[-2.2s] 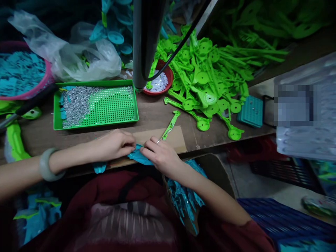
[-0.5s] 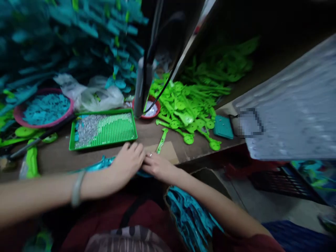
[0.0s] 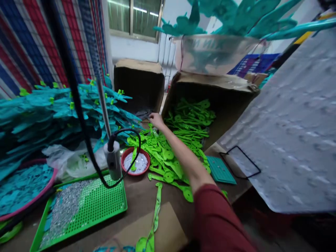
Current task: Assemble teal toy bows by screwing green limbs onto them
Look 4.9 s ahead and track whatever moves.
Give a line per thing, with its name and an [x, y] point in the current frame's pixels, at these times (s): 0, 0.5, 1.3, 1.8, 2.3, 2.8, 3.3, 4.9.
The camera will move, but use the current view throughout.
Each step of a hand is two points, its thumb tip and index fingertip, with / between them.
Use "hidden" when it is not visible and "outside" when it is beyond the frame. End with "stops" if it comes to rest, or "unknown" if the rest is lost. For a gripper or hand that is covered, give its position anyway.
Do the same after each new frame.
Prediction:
clear plastic blade: hidden [156, 119] [177, 206] [159, 224] [158, 217] [157, 228] [157, 221] [157, 221]
right hand: [144, 122]/[145, 121] [161, 122]/[162, 120] [183, 226]/[179, 209] [157, 232]/[160, 230] [154, 229]/[160, 227] [156, 214]/[155, 195] [168, 162]/[172, 151] [187, 144]/[187, 140]

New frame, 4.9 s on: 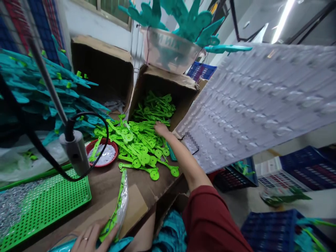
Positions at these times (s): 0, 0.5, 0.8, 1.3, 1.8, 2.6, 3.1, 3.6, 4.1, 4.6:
green limb half, hollow side: hidden hidden [111, 193] [111, 198] [111, 203] [119, 185] [120, 184] [119, 184] hidden hidden
green limb half with round hub: hidden hidden [106, 200] [104, 227] [135, 203] [116, 201] [117, 199] [118, 201] [120, 197] [119, 197]
right hand: [152, 132]/[153, 128] [155, 131]/[157, 129] [135, 205]/[126, 192] outside [123, 247]/[122, 225] [106, 241]/[105, 223] [106, 242]/[104, 223] [121, 182]/[123, 176] [122, 181]/[125, 172] [121, 174]/[124, 173]

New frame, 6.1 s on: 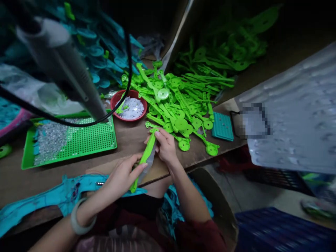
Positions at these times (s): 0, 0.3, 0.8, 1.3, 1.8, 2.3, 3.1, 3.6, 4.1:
clear plastic blade: [150, 160] [148, 160] [148, 162] [148, 162] [135, 167] [118, 174] [131, 165] [130, 164] [129, 170]
green limb half with round hub: [145, 155] [143, 158] [144, 157] [143, 160] [140, 150] [116, 171] [127, 163] [127, 162] [125, 167]
grey electric screwdriver: [68, 70] [68, 70] [68, 70] [68, 70] [90, 62] [98, 85] [97, 78] [167, 115] [161, 121]
left hand: [145, 164]/[147, 159] [143, 168]/[142, 167] [141, 171]/[141, 169] [143, 170]/[141, 166] [146, 196]/[143, 168] [102, 203]/[111, 188] [119, 195]/[127, 178] [116, 203]/[124, 183] [115, 202]/[125, 183]
right hand: [155, 131]/[148, 134] [148, 141]/[146, 141] [153, 137]/[149, 142] [144, 146]/[148, 141] [63, 117]/[66, 97] [57, 104]/[66, 93] [60, 100]/[69, 90] [135, 123]/[140, 114] [113, 126]/[120, 111]

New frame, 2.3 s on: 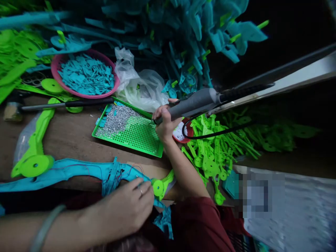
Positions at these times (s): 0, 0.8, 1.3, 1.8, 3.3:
clear plastic blade: [171, 185] [170, 179] [168, 176] [167, 182] [168, 176]
green limb half with round hub: [168, 180] [166, 174] [166, 172] [165, 176] [168, 170]
grey electric screwdriver: [190, 105] [197, 102] [243, 167] [264, 181] [229, 201]
left hand: [150, 203]/[157, 192] [151, 199]/[163, 188] [145, 205]/[159, 191] [146, 203]/[160, 191] [148, 198]/[160, 188]
right hand: [164, 106]/[168, 98] [171, 105]/[177, 99] [204, 152]/[212, 148] [200, 149]/[208, 140] [185, 178]/[192, 169]

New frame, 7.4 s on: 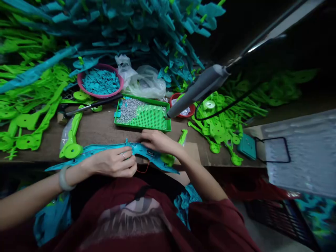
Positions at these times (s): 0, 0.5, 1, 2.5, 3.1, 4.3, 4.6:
left hand: [131, 165]/[135, 169] [137, 144]/[137, 142] [135, 150]/[132, 149] [139, 157]/[141, 155] [135, 157]/[135, 155] [136, 158]/[138, 155] [136, 160]/[138, 156]
right hand: [142, 143]/[138, 143] [152, 154]/[150, 150] [137, 142]/[136, 144] [140, 150]/[132, 151] [139, 141]/[138, 144] [141, 151]/[138, 151] [138, 152]/[141, 151]

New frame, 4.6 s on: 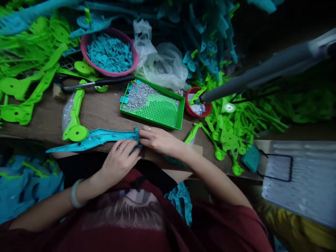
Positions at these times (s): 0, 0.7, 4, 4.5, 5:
left hand: [138, 156]/[140, 150] [127, 139]/[126, 140] unknown

